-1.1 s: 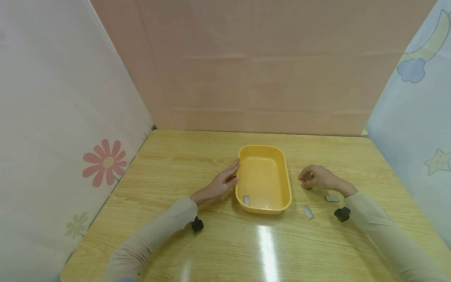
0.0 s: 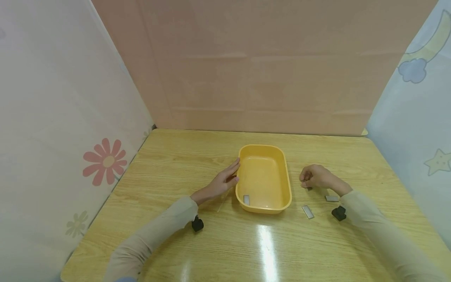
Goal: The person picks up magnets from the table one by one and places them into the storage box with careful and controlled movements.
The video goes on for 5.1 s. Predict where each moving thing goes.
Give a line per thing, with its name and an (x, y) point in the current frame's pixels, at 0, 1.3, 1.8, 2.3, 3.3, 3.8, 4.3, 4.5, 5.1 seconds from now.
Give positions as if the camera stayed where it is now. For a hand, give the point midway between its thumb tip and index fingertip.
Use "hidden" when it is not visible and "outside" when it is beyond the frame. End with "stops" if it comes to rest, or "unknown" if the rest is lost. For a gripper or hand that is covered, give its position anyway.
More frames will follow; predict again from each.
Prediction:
small gray rectangular magnet: (309, 187) (308, 186) (308, 186) (307, 185) (305, 181) (305, 178) (304, 176) stops
right hand: (307, 186) (308, 185) (307, 184) (306, 184) (306, 178) (307, 175) (306, 173) (305, 173) (303, 172)

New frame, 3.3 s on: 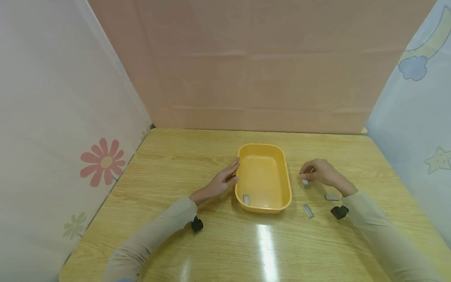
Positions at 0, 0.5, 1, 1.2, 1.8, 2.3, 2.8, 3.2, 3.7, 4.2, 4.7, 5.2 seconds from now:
small gray rectangular magnet: (305, 180) (305, 177) (304, 175) (303, 175) (300, 174) (297, 174) (294, 176) (292, 176) (290, 179) (287, 181) (286, 181) (283, 183)
right hand: (306, 177) (307, 174) (306, 172) (305, 172) (303, 171) (300, 172) (298, 173) (296, 174) (293, 177) (291, 179) (289, 179) (286, 181)

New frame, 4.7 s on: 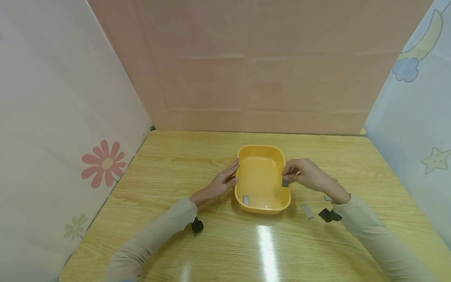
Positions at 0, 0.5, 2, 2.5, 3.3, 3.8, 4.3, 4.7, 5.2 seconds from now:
small gray rectangular magnet: (285, 182) (282, 183) (280, 187) (280, 188) (277, 191) (276, 193) (276, 195) stops
right hand: (288, 180) (285, 182) (283, 187) (280, 187) (280, 190) (280, 190) (282, 193) stops

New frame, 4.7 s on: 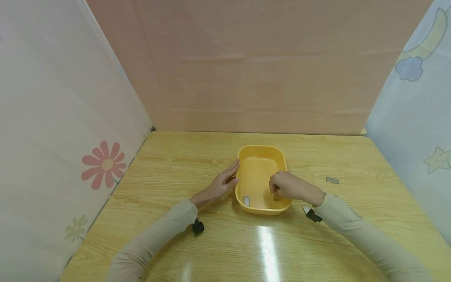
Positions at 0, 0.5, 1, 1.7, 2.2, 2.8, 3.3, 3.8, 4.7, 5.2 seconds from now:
right hand: (282, 197) (282, 194) (281, 196) (283, 195) (283, 198) (283, 198) (286, 192) (279, 192) (282, 187) (284, 186)

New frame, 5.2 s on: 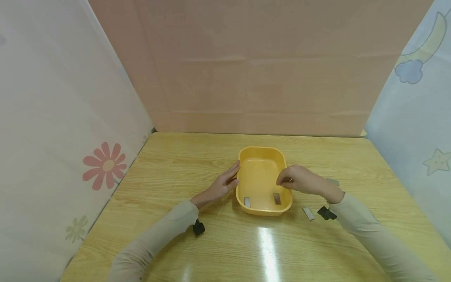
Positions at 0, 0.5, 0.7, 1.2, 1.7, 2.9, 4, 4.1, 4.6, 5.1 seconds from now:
right hand: (284, 187) (286, 187) (287, 187) (289, 186) (289, 185) (293, 184) stops

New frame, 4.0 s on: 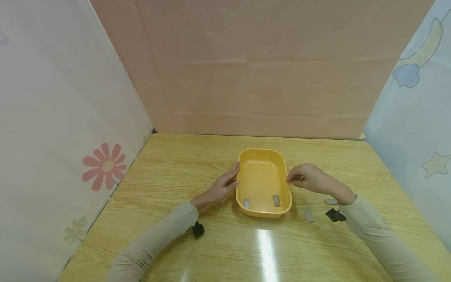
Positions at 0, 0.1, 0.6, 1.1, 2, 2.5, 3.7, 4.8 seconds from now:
right hand: (295, 185) (295, 185) (296, 186) (296, 186) (298, 188) (298, 189) (300, 192) (307, 206)

